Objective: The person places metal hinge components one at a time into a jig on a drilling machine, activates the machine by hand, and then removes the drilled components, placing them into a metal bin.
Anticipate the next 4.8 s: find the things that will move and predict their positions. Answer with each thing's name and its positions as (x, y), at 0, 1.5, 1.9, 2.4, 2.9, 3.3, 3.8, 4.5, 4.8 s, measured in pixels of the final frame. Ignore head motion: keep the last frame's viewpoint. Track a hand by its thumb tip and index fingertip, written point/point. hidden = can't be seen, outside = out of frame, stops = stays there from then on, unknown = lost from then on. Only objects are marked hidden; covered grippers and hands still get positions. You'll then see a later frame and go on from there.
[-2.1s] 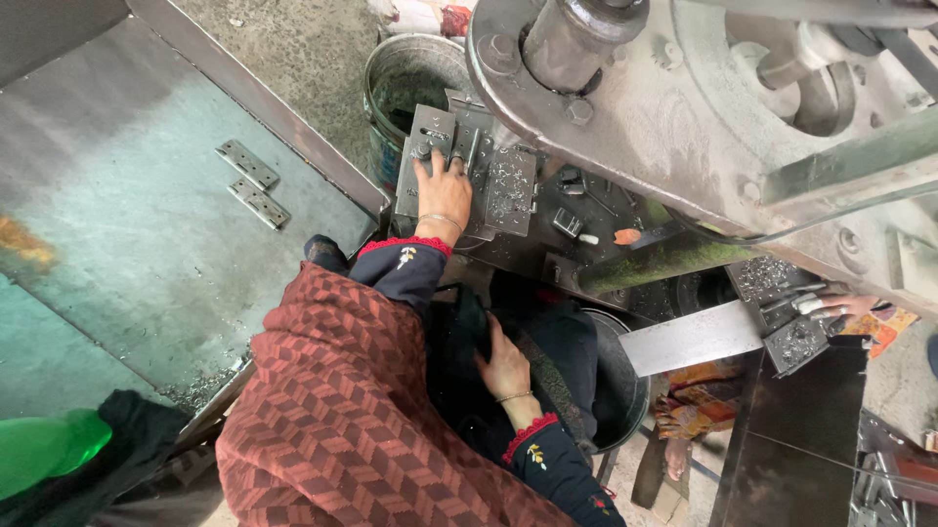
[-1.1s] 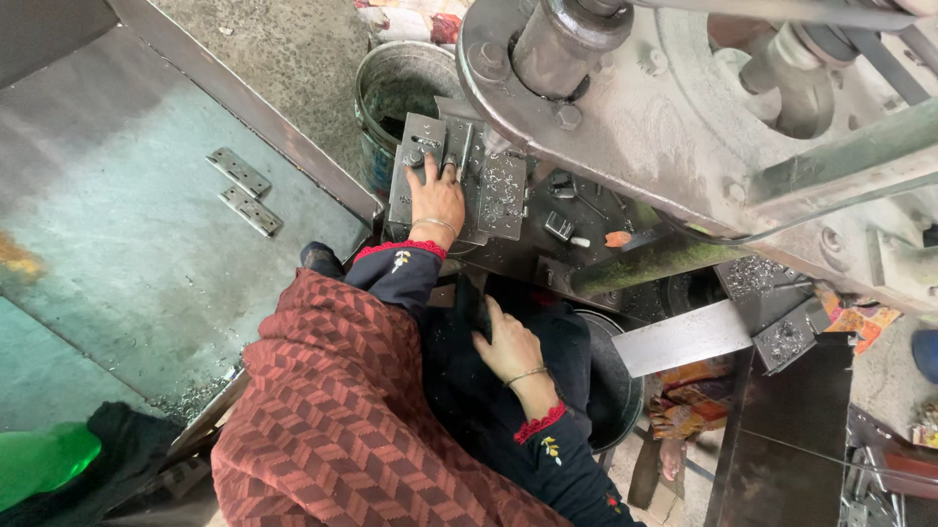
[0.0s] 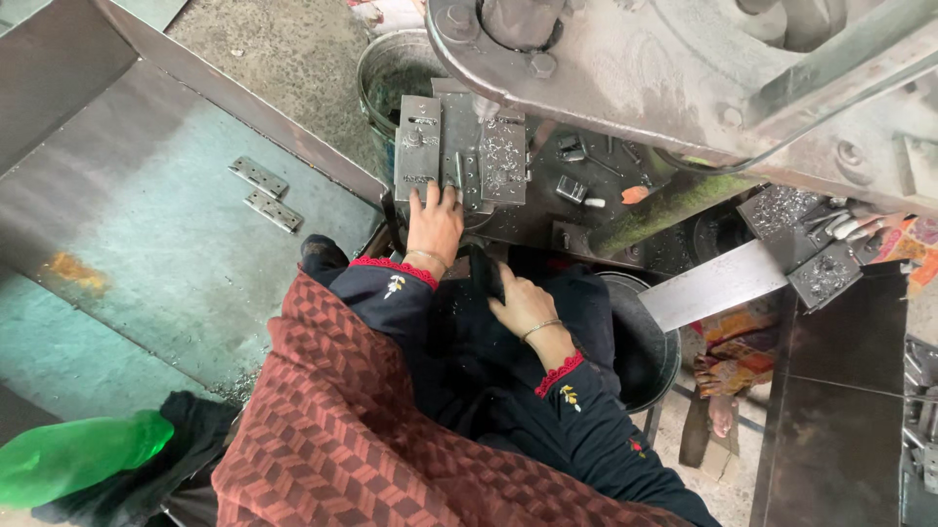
steel hinge with holes: (460, 179) (476, 186) (465, 181) (458, 167) (459, 156) (457, 149) (457, 136) (460, 124) (448, 134)
black padded machine lever: (485, 275) (519, 297) (519, 297) (486, 268) (490, 278) (483, 298) (478, 299) (483, 300) (489, 276)
left hand: (453, 218)/(455, 193) (463, 189)/(460, 175) (434, 173)/(434, 142) (462, 186)/(454, 172) (460, 177)/(452, 169) (458, 173)/(451, 164) (457, 163)/(450, 157) (458, 171)/(455, 158) (396, 142)/(383, 117)
right hand: (492, 302)/(502, 261) (510, 235)/(530, 201) (495, 217)/(498, 198) (490, 282)/(494, 241) (494, 305)/(503, 263) (489, 325)/(500, 281) (488, 327)/(497, 284) (492, 326)/(503, 283) (500, 301)/(507, 267)

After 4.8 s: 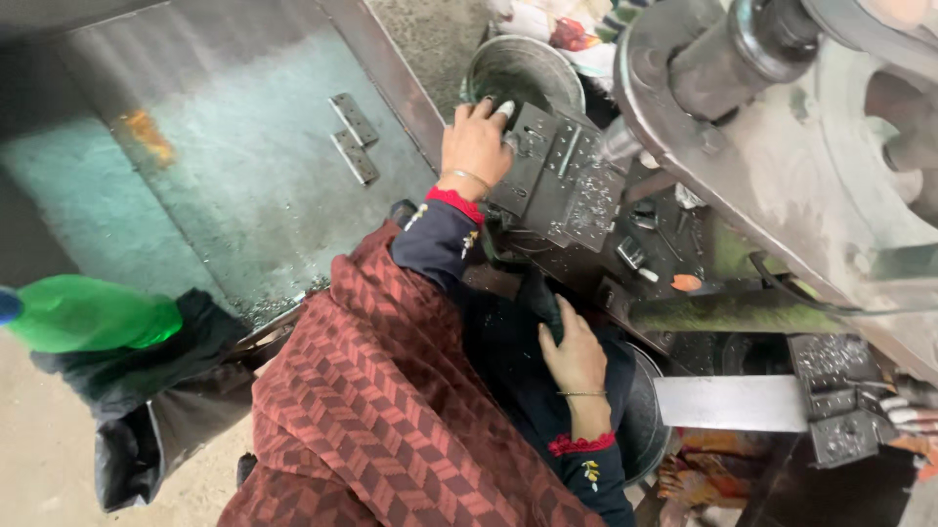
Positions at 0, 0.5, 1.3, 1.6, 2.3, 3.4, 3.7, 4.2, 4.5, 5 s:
steel hinge with holes: (355, 157) (342, 148) (319, 182) (311, 186) (334, 191) (507, 185) (549, 246) (545, 228) (545, 230) (546, 236)
black padded machine lever: (541, 302) (536, 306) (538, 310) (538, 307) (536, 306) (560, 332) stops
left hand: (508, 141)/(506, 111) (373, 168)/(349, 146) (322, 199)/(299, 175) (326, 204)/(298, 179) (336, 203)/(337, 178) (493, 189)/(502, 159) (551, 233)/(548, 214) (538, 239)/(528, 215) stops
right hand: (543, 330)/(560, 300) (539, 324)/(555, 297) (541, 329)/(556, 301) (542, 327)/(557, 298) (541, 325)/(557, 296) (529, 294)/(551, 255) (540, 258)/(563, 232) (546, 253)/(548, 236) (545, 254)/(544, 240) (548, 257)/(539, 245)

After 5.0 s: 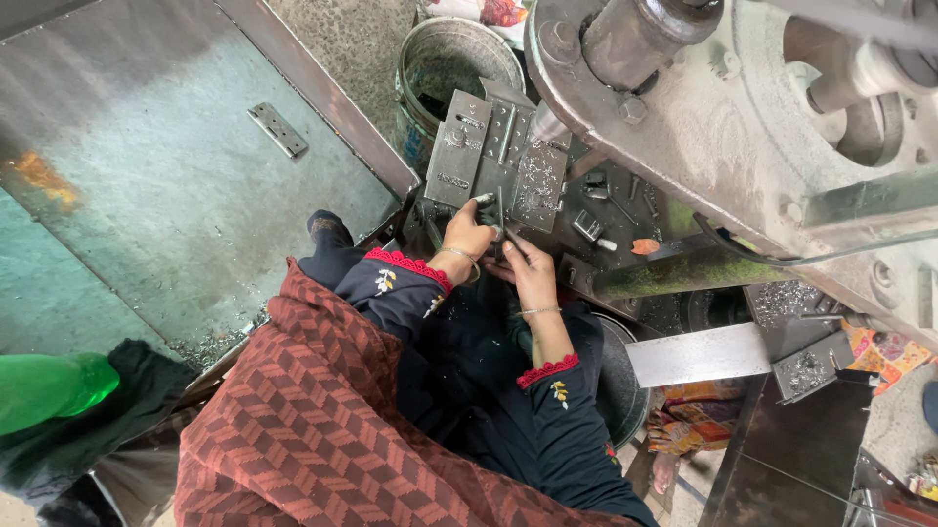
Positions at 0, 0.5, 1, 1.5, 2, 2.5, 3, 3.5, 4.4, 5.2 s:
steel hinge with holes: (503, 224) (503, 242) (681, 290) (665, 223) (502, 210) (495, 203) (493, 184) (495, 180) (498, 146) (503, 132)
black padded machine lever: (517, 325) (517, 325) (517, 325) (517, 325) (517, 325) (517, 325) (501, 291) (498, 293) (481, 311) (483, 307)
left hand: (494, 232)/(479, 201) (495, 225)/(485, 198) (492, 222)/(489, 195) (489, 223)/(485, 197) (477, 183)/(470, 160) (494, 235)/(495, 201) (488, 200)/(481, 194) (490, 199)/(485, 192) (487, 174)/(483, 166) (492, 172)/(485, 161)
right hand: (507, 245)/(498, 233) (510, 252)/(497, 245) (631, 323)/(642, 280) (632, 260)/(630, 235) (510, 235)/(499, 229) (525, 270)/(539, 235) (493, 319)/(509, 279) (498, 326)/(516, 284) (484, 342)/(502, 305) (488, 342)/(506, 305)

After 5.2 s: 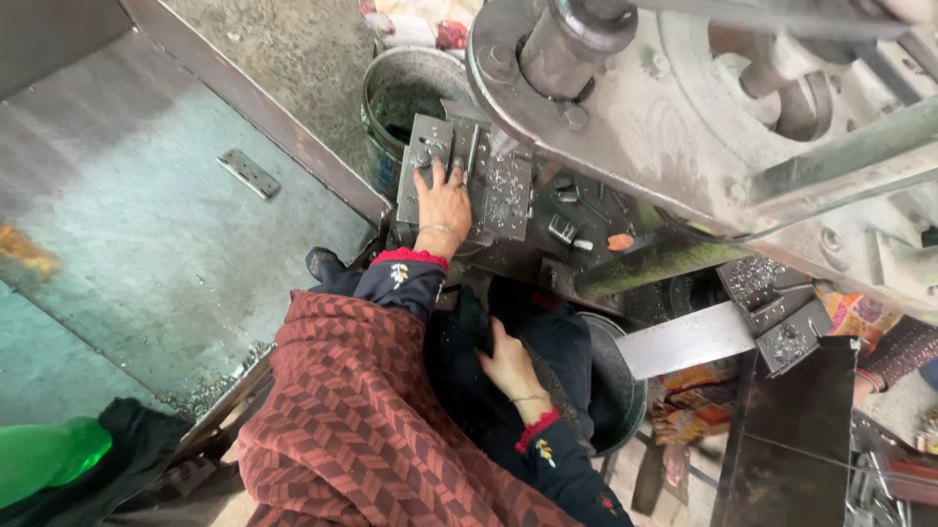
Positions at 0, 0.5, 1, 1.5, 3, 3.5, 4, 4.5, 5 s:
steel hinge with holes: (471, 152) (466, 221) (468, 225) (494, 217) (466, 190) (468, 192) (466, 180) (467, 177) (470, 174)
black padded machine lever: (472, 321) (482, 300) (498, 299) (496, 318) (473, 313) (477, 313) (481, 303) (482, 298) (481, 313)
left hand: (465, 191)/(458, 181) (463, 258)/(455, 253) (459, 227)/(461, 205) (455, 212)/(450, 189) (464, 220)/(458, 207) (468, 219)/(458, 216) (464, 201)/(456, 197) stops
right hand: (481, 354)/(495, 317) (486, 323)/(496, 287) (493, 307)/(507, 277) (512, 240)/(520, 226) (482, 345)/(494, 304) (481, 350)/(492, 308) (487, 334)/(496, 292) (487, 326)/(497, 283) (487, 338)/(500, 295)

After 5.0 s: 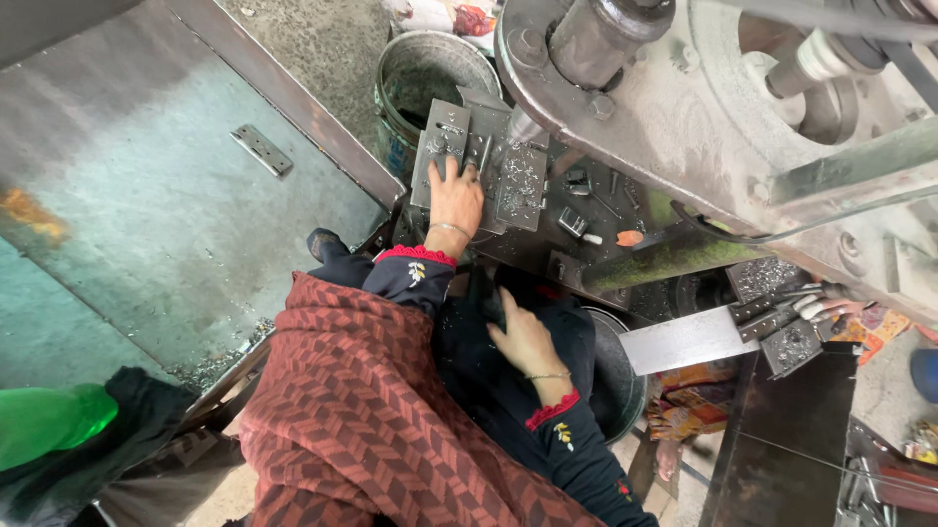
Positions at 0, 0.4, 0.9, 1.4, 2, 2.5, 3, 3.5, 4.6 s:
steel hinge with holes: (482, 162) (480, 151) (485, 141) stops
steel hinge with holes: (261, 149) (261, 149) (261, 149) (261, 149) (270, 160) (260, 270) (251, 269) (371, 190) (492, 225)
black padded machine lever: (488, 303) (473, 312) (474, 315) (488, 290) (496, 288) (494, 292) (498, 293) (496, 288) (513, 316)
left hand: (477, 190)/(472, 182) (472, 179)/(466, 175) (478, 187)/(471, 177) (416, 137)/(402, 95) (312, 196)/(298, 173) (273, 286)/(242, 268) (256, 273)/(227, 255) (368, 204)/(349, 164) (483, 216)/(466, 189)
right hand: (492, 328)/(507, 286) (479, 338)/(495, 299) (479, 345)/(493, 302) (495, 324)/(505, 284) (499, 310)/(509, 279) (497, 314)/(506, 283) (502, 316)/(511, 284) (491, 303)/(498, 265) (512, 244)/(496, 236)

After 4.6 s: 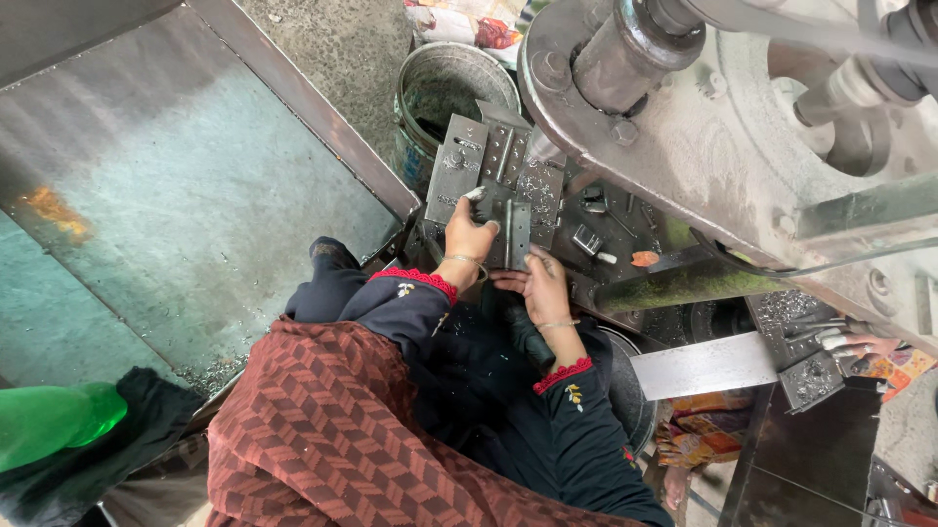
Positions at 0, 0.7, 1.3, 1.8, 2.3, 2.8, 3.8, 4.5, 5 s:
steel hinge with holes: (507, 234) (497, 209) (493, 198) (493, 192) (491, 178) (497, 163) (499, 209) (519, 234) (495, 225)
black padded machine lever: (523, 326) (523, 326) (491, 311) (500, 305) (497, 310) (485, 317) (496, 302) (528, 337) (528, 337)
left hand: (498, 224)/(482, 196) (497, 234)/(488, 215) (489, 216)/(483, 208) (487, 210)/(483, 200) (486, 199)/(484, 189) (486, 201)/(481, 184) (484, 245)/(479, 234) (487, 230)/(487, 219) (478, 219)/(481, 205)
right hand: (527, 254)/(510, 244) (509, 294)/(506, 265) (490, 341)/(503, 296) (500, 331)/(513, 294) (499, 337)/(514, 300) (490, 344)/(509, 303) (503, 333)/(519, 296) (524, 284)/(545, 258) (506, 253)/(513, 230)

